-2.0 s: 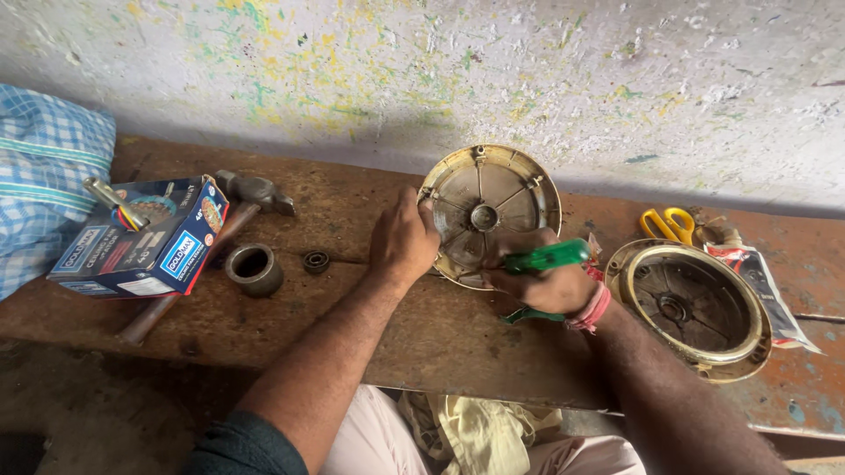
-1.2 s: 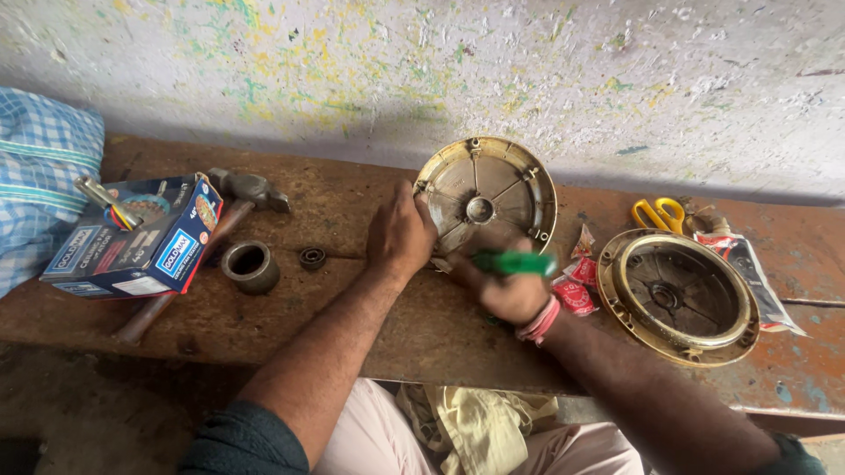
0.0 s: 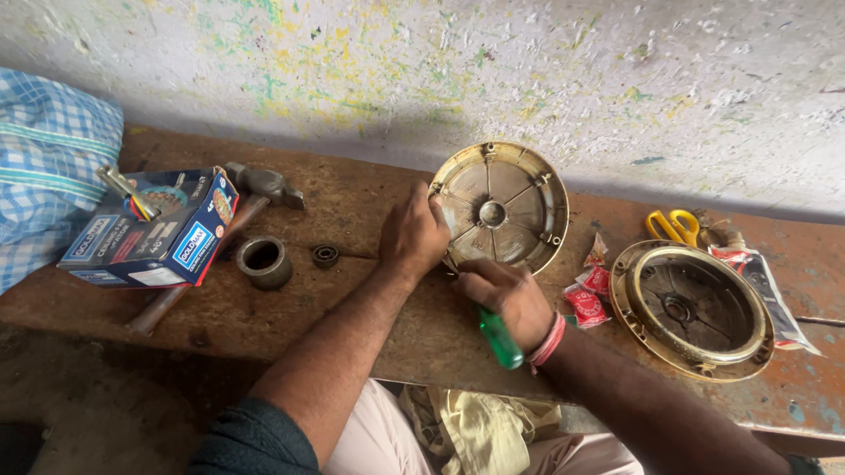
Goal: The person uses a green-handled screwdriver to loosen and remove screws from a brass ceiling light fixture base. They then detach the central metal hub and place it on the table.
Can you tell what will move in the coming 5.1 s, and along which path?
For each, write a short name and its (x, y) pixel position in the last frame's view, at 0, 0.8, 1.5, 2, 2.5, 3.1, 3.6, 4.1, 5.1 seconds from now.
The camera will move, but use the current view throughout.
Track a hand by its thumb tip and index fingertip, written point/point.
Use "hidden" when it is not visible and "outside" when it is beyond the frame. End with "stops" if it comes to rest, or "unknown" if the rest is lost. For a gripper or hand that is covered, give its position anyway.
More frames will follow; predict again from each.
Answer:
green-handled screwdriver: (486, 318) (510, 262) (513, 281) (521, 263) (498, 258) (499, 276) (513, 289) (478, 325) (542, 262)
right hand: (476, 298)/(464, 284) (472, 266)/(481, 263) (496, 299)/(496, 286) (479, 283)/(485, 280) (482, 263)/(484, 262) (486, 294)/(482, 282) (480, 286)/(477, 279) (474, 310)/(468, 297) (498, 252)/(506, 249)

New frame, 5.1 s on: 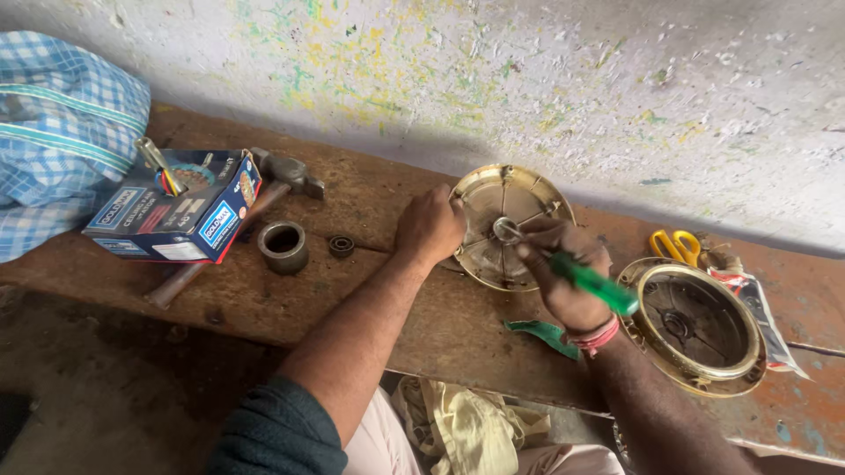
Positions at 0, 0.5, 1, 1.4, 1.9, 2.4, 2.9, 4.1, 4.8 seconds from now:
round brass fan cover with ribbed interior: (511, 228) (504, 226) (511, 225) (507, 223) (516, 233) (513, 227) (520, 234) (523, 230) (498, 204)
green-handled screwdriver: (564, 265) (551, 191) (538, 235) (554, 286) (553, 302) (535, 318) (540, 315) (539, 324) (584, 285)
left hand: (461, 199)/(451, 199) (468, 194)/(468, 191) (477, 195)/(472, 193) (464, 200)/(449, 179) (461, 211)/(468, 172) (459, 216)/(461, 170) (463, 216)/(469, 171) (463, 214)/(465, 169) (445, 194)/(443, 164)
right hand: (521, 253)/(529, 250) (531, 189)/(521, 181) (551, 253)/(533, 215) (567, 301)/(551, 282) (563, 325)/(547, 290) (552, 350)/(530, 305) (549, 342)/(530, 308) (546, 341)/(527, 311) (582, 300)/(585, 282)

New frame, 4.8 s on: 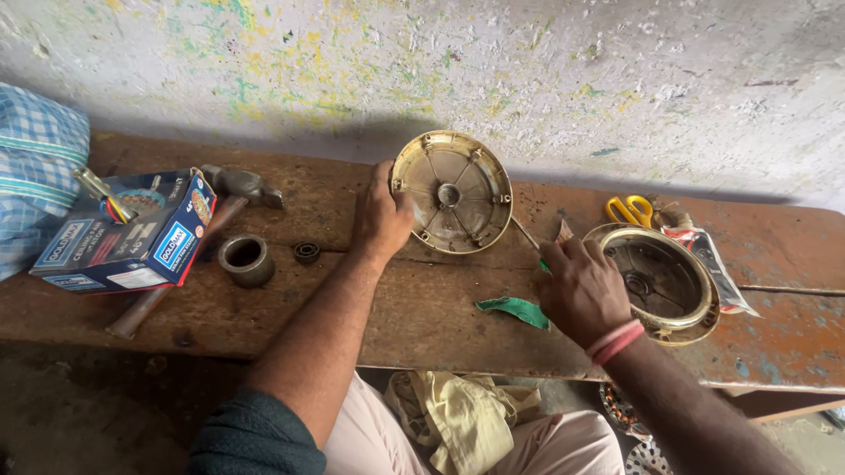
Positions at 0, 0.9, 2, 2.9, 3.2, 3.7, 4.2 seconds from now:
round brass fan cover with ribbed interior: (452, 193) (461, 197) (476, 193) (465, 182) (455, 183) stops
green-backed sandpaper strip: (515, 309) (417, 218) (488, 231) (478, 233) (477, 226) (467, 231) (466, 228)
left hand: (399, 189)/(392, 160) (407, 192)/(399, 152) (437, 195)/(433, 184) (425, 199)/(417, 195) stops
right hand: (540, 273)/(541, 255) (450, 254)/(432, 247) (482, 247)/(465, 228) (476, 245)/(469, 235) (482, 237)/(468, 213) (478, 238)/(463, 226) (486, 231)/(472, 215)

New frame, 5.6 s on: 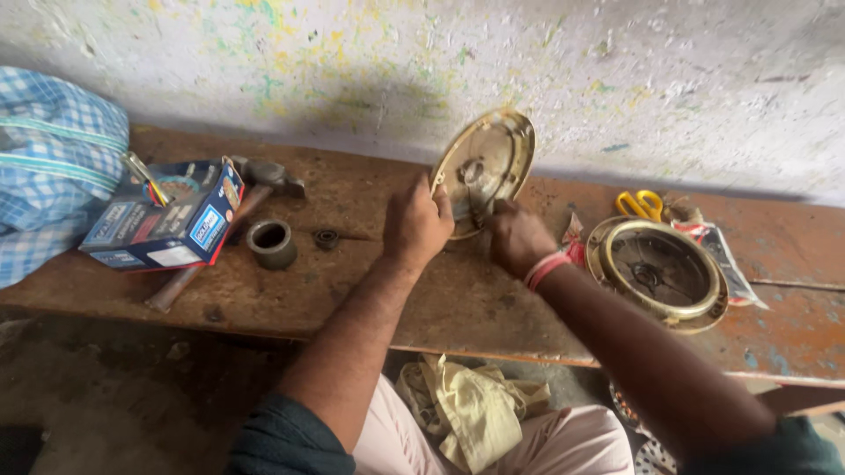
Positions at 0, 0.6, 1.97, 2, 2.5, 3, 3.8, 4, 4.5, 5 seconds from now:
round brass fan cover with ribbed interior: (482, 173) (479, 172) (485, 188) (485, 190) (474, 190) (478, 183) (480, 189) (475, 184) (469, 183) (462, 180)
green-backed sandpaper strip: (485, 214) (492, 208) (544, 264) (541, 264) (493, 228) (483, 230) (467, 245) (479, 235) (465, 241) (478, 224)
left hand: (444, 189)/(437, 184) (442, 189)/(437, 182) (443, 198)/(439, 196) (444, 199)/(440, 198) (448, 231)/(442, 217) (446, 230)/(440, 225) (448, 230)/(442, 218) (445, 226)/(440, 219) (442, 225)/(439, 227) (437, 229)/(440, 228)
right hand: (496, 232)/(491, 223) (507, 227)/(494, 213) (538, 268)/(539, 254) (536, 270)/(536, 254) (500, 243)/(489, 222) (486, 260)/(477, 244) (478, 258)/(466, 242) (479, 256)/(467, 239) (473, 251)/(461, 238) (484, 249)/(465, 225)

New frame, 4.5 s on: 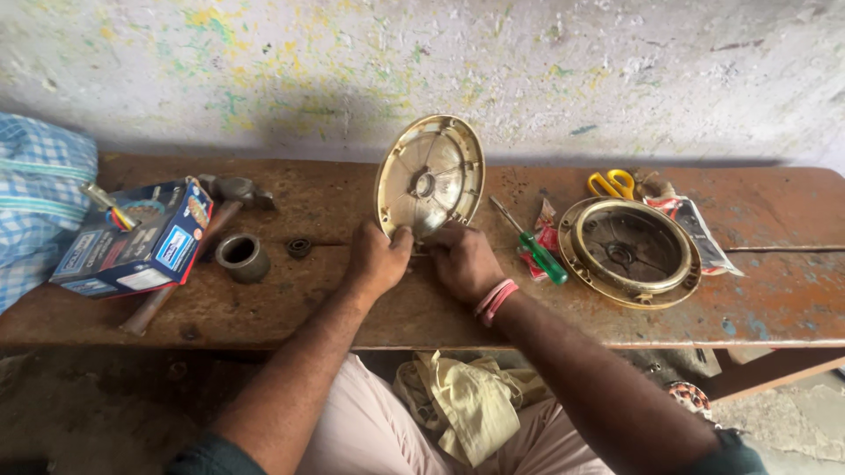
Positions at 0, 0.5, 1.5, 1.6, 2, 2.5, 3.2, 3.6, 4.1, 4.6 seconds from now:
round brass fan cover with ribbed interior: (429, 182) (423, 180) (432, 186) (432, 187) (434, 185) (440, 185) (444, 183) (438, 186) (423, 181) (413, 198)
green-backed sandpaper strip: (430, 240) (444, 221) (434, 238) (430, 243) (430, 243) (453, 233) (435, 241) (421, 242) (489, 210) (504, 264)
left hand: (406, 226)/(405, 229) (402, 231)/(407, 229) (407, 225)/(403, 230) (405, 226)/(402, 231) (408, 226)/(404, 223) (411, 227)/(406, 220) (414, 227)/(409, 221) (412, 227)/(408, 222) (407, 225)/(410, 230) (394, 212)/(377, 215)
right hand: (440, 249)/(426, 237) (452, 246)/(432, 223) (438, 252)/(431, 237) (440, 265)/(425, 248) (447, 258)/(423, 241) (458, 253)/(440, 229) (427, 259)/(418, 248) (428, 259)/(419, 246) (495, 224)/(484, 213) (509, 235)/(500, 231)

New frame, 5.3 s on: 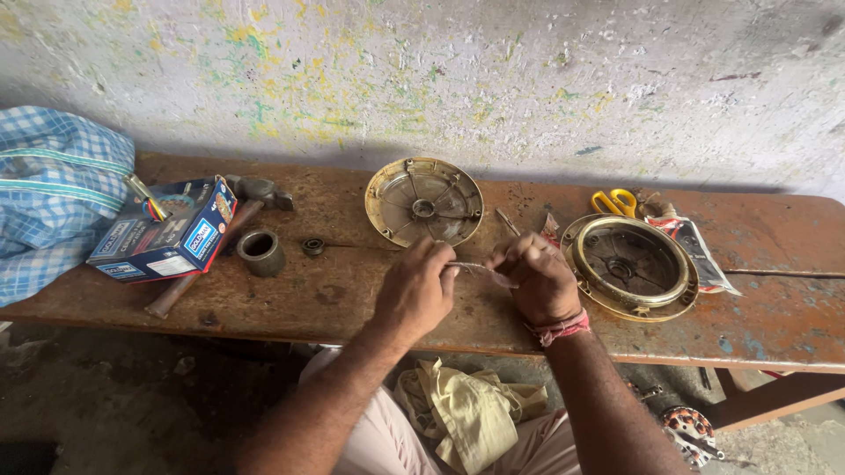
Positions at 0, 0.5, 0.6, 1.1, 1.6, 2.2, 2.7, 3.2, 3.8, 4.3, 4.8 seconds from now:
round brass fan cover with ribbed interior: (424, 205) (424, 205) (427, 203) (427, 210) (431, 216) (429, 217) (426, 220) (428, 220) (430, 216) (435, 224) (449, 232)
green-backed sandpaper strip: (481, 269) (459, 219) (423, 209) (398, 207) (397, 231) (413, 208) (396, 219) (395, 219) (394, 215) (399, 219) (414, 225)
left hand: (456, 270)/(454, 266) (377, 178)/(353, 161) (378, 179)/(365, 173) (389, 187)/(379, 193) (386, 188)/(383, 191) (389, 190)/(384, 193) (386, 190)/(382, 194) (388, 192)/(384, 193) (385, 189)/(384, 193) (396, 192)/(391, 198) (404, 203)/(400, 208)
right hand: (531, 250)/(521, 252) (452, 227)/(450, 211) (419, 211)/(416, 203) (399, 228)/(404, 237) (388, 247)/(394, 248) (407, 215)/(406, 213) (397, 242)/(397, 234) (398, 247)/(396, 238) (365, 292)/(383, 219) (372, 302)/(396, 227) (378, 307)/(404, 229)

